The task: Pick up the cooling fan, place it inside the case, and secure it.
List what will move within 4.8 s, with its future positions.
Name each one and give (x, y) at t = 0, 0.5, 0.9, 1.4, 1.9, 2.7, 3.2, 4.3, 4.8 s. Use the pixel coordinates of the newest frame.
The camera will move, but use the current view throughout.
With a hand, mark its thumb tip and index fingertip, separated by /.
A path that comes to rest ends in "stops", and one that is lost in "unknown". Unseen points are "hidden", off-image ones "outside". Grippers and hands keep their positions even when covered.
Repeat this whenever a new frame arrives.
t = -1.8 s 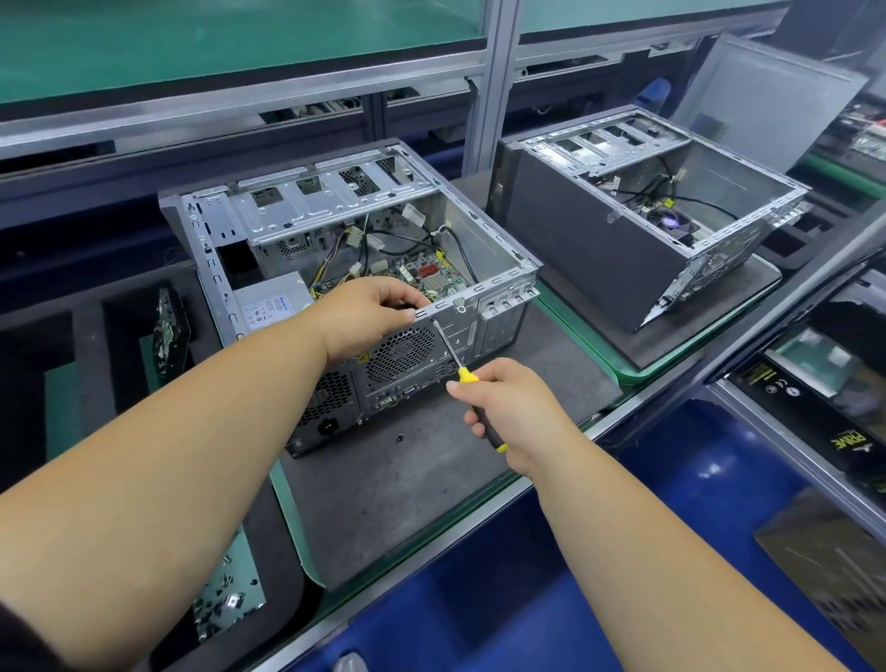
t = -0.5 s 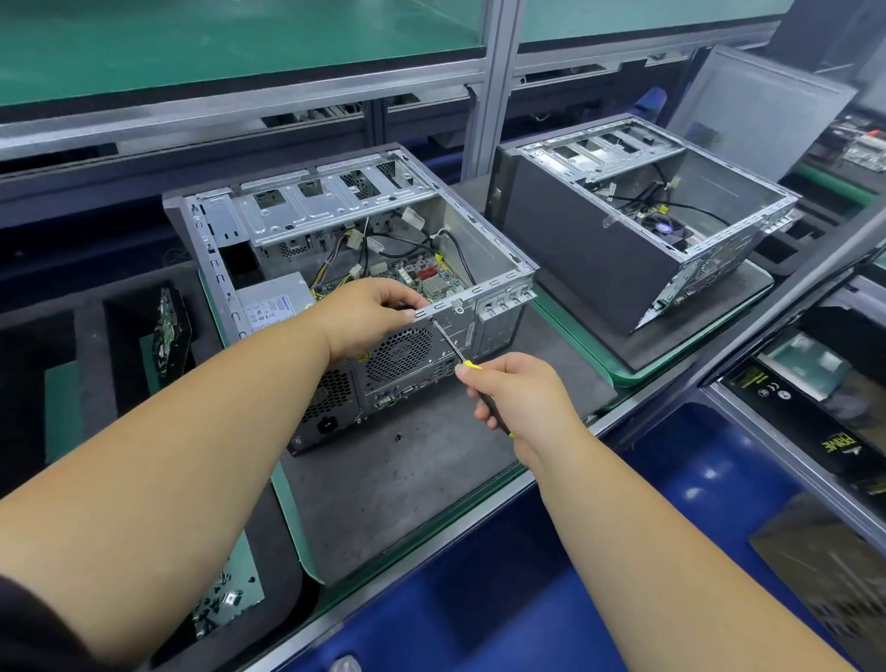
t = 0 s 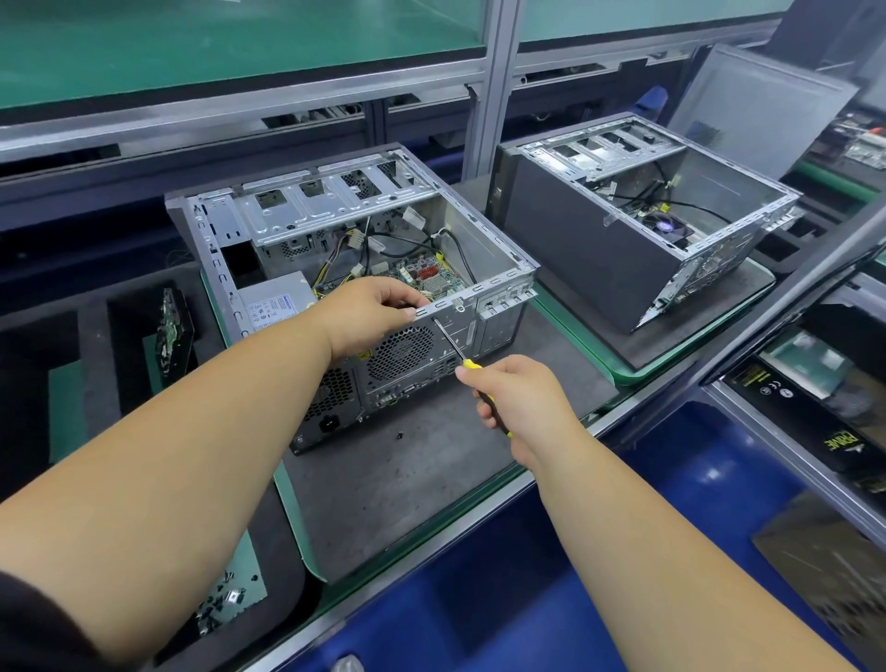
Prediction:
black cooling fan: (399, 346) (399, 346) (398, 346) (398, 345) (397, 346) (398, 345) (398, 345) (399, 302) (401, 295)
left hand: (415, 311)/(432, 312) (416, 312)/(432, 314) (416, 310)/(430, 312) (423, 324)/(434, 308) (424, 327)/(436, 311) (423, 326)/(432, 310) (428, 324)/(435, 308) (401, 304)/(423, 282) (403, 302)/(414, 282)
right hand: (456, 365)/(478, 383) (471, 352)/(454, 389) (464, 354)/(456, 388) (463, 353)/(455, 388) (461, 355)/(458, 386) (474, 352)/(451, 386) (476, 356)/(462, 381) (473, 364)/(466, 388) (475, 372)/(470, 396)

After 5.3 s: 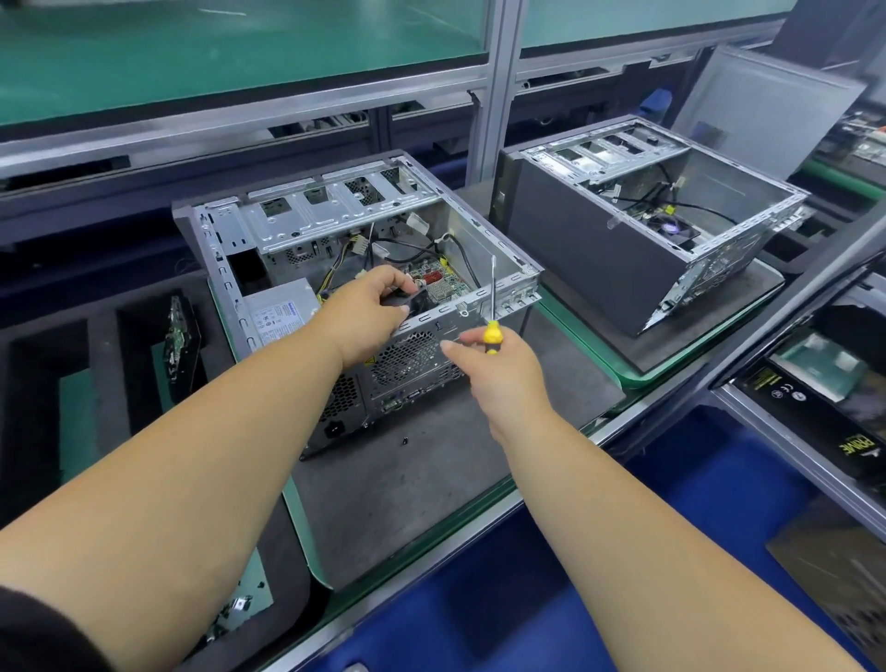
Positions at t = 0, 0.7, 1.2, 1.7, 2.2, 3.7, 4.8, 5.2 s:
yellow and black screwdriver: (493, 331) (484, 318) (558, 178) (598, 202) (635, 217) (622, 216) (505, 339) (467, 284)
black cooling fan: (399, 305) (401, 300) (442, 256) (513, 293) (532, 294) (502, 262) (398, 304) (387, 313)
left hand: (406, 304)/(417, 291) (403, 295)/(413, 280) (415, 219)/(440, 191) (497, 259)/(518, 220) (525, 268)/(558, 225) (508, 266)/(536, 216) (388, 301)/(411, 291) (412, 283)/(421, 301)
right hand: (442, 340)/(461, 343) (438, 328)/(454, 337) (486, 195)/(494, 184) (528, 216)/(538, 210) (561, 229)/(572, 226) (547, 221)/(553, 226) (453, 349)/(465, 350) (414, 295)/(418, 287)

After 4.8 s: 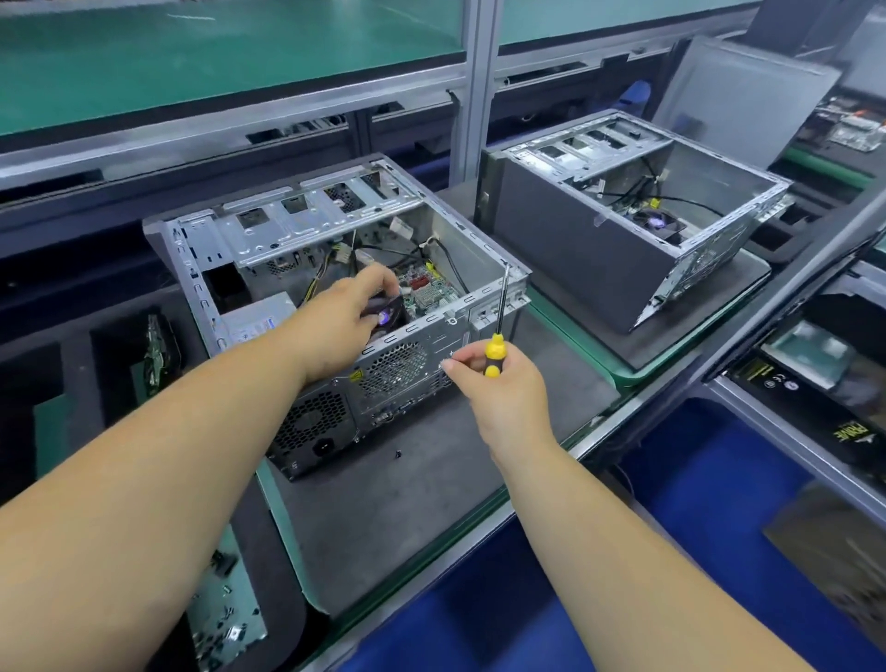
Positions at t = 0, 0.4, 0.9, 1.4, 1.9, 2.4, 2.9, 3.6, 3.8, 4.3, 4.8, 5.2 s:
yellow and black screwdriver: (496, 346) (453, 293) (443, 312) (457, 320) (458, 329) (493, 350) (486, 389) (484, 392) (482, 395) (471, 394) (480, 401) (477, 403)
black cooling fan: (383, 316) (372, 326) (369, 317) (377, 313) (383, 314) (388, 313) (395, 316) (392, 353) (389, 359) stops
small black screw: hidden hidden hidden (388, 287) (397, 298) (446, 301) (440, 339) (443, 340) (442, 341) (429, 341) (445, 356) (442, 360)
left hand: (373, 313)/(396, 301) (396, 294)/(407, 312) (379, 280)/(385, 303) (389, 274)/(384, 307) (397, 284)/(390, 317) (401, 297)/(413, 287) (409, 309)/(417, 303) (415, 353)/(424, 329) (415, 347)/(424, 326) (414, 353)/(422, 323) (418, 361)/(430, 318) (416, 354)/(410, 309)
right hand: (442, 360)/(455, 360) (399, 306)/(403, 299) (434, 308)/(453, 312) (451, 319)/(468, 325) (459, 323)/(461, 336) (498, 339)/(495, 354) (489, 375)/(489, 393) (489, 378)/(486, 399) (488, 379)/(483, 398) (480, 380)/(475, 400) (484, 397)/(482, 415) (481, 398)/(478, 414)

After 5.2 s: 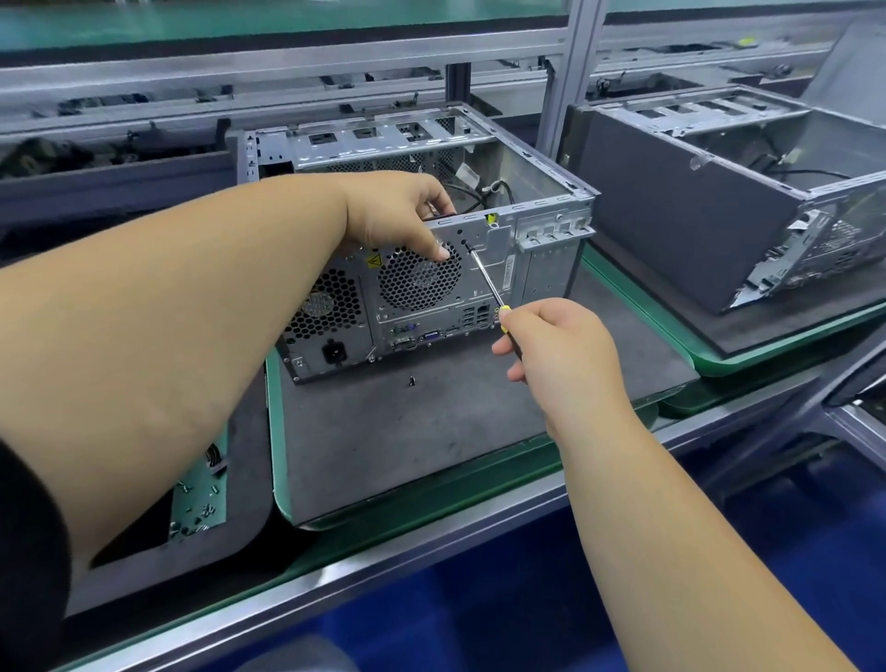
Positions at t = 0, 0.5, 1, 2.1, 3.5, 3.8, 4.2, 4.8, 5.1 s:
yellow and black screwdriver: (505, 313) (503, 307) (505, 306) (493, 300) (496, 299) stops
small black screw: (471, 251) (471, 247) (473, 248) (461, 234) (462, 231) stops
left hand: (447, 257)/(451, 216) (445, 265)/(455, 234) (442, 265)/(451, 232) (446, 257)/(452, 217) (448, 253)/(466, 219) stops
right hand: (510, 307)/(504, 327) (508, 304)/(503, 325) (510, 302)/(503, 324) (503, 279)/(475, 305) (490, 282)/(484, 320) (492, 290)/(492, 320) (505, 273)/(477, 315) (495, 276)/(488, 315) (488, 273)/(492, 316)

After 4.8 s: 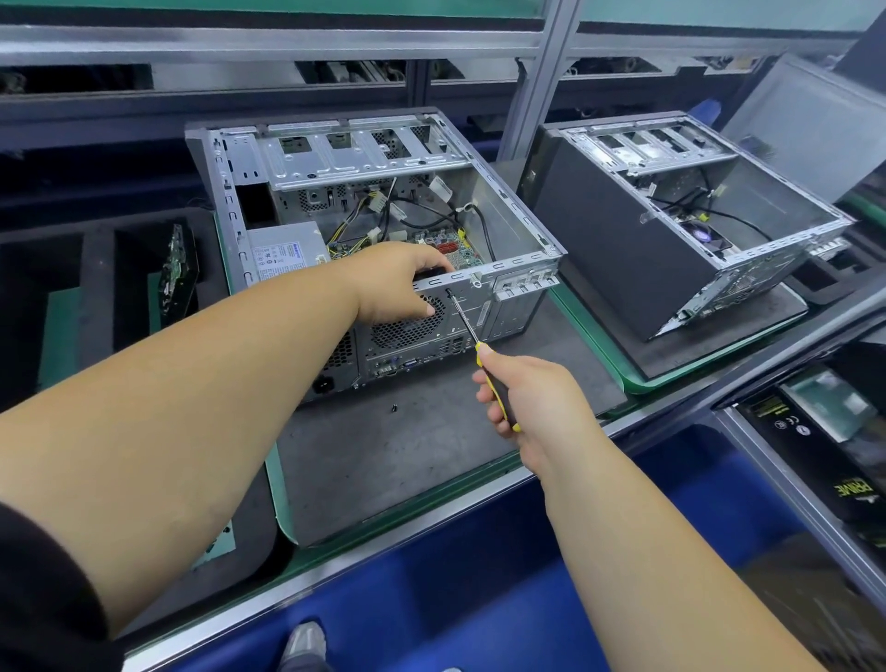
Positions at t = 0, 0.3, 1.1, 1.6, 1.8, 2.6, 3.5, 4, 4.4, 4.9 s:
yellow and black screwdriver: (483, 356) (482, 359) (485, 357) (483, 358) (483, 354) (485, 354) (490, 356) (478, 357) (462, 366) (485, 371)
small black screw: (450, 292) (451, 293) (451, 294) (451, 294) (451, 294) (452, 295) (452, 296) (448, 297) (449, 295) (466, 299)
left hand: (432, 309)/(452, 271) (433, 310)/(455, 275) (432, 309)/(456, 275) (433, 309)/(455, 276) (433, 309)/(454, 278) (431, 306)/(460, 276) (429, 308)/(462, 272) (431, 308)/(461, 272) (430, 306)/(458, 271) (450, 295)/(435, 268)
right hand: (480, 343)/(473, 379) (473, 339)/(475, 378) (491, 340)/(471, 383) (479, 343)/(474, 373) (490, 334)/(454, 373) (477, 326)/(473, 365) (500, 337)/(473, 374) (465, 351)/(463, 354) (455, 340)/(445, 281) (486, 354)/(465, 297)

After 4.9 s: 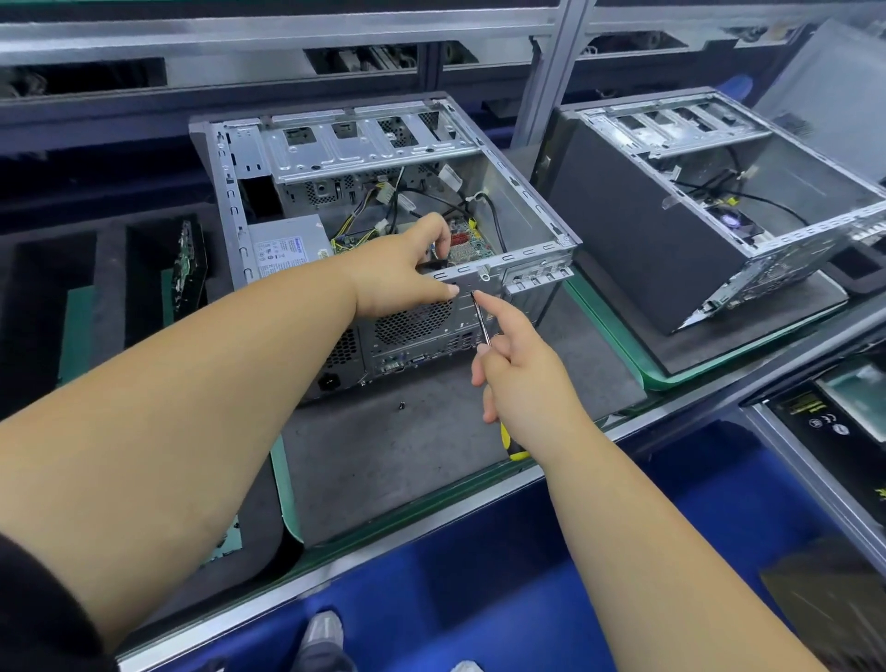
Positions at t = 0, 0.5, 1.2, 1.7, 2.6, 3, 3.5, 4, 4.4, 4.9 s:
yellow and black screwdriver: (493, 369) (501, 373) (488, 369) (489, 369) (480, 367) (478, 363) (476, 362) (476, 356) (478, 358) (489, 348)
black cooling fan: (414, 298) (418, 259) (409, 285) (412, 300) (413, 309) stops
small black screw: (473, 294) (481, 297) (463, 295) (465, 295) (459, 292) (456, 288) stops
left hand: (457, 290)/(440, 262) (428, 254)/(441, 242) (409, 252)/(433, 251) (422, 263)/(441, 258) (424, 267)/(442, 266) stops
right hand: (495, 351)/(472, 291) (499, 349)/(480, 293) (485, 346)/(462, 293) (483, 345)/(464, 292) (477, 342)/(457, 291) (478, 341)/(454, 287) (477, 345)/(451, 288) (472, 327)/(457, 283) (462, 331)/(469, 348) (471, 317)/(467, 345)

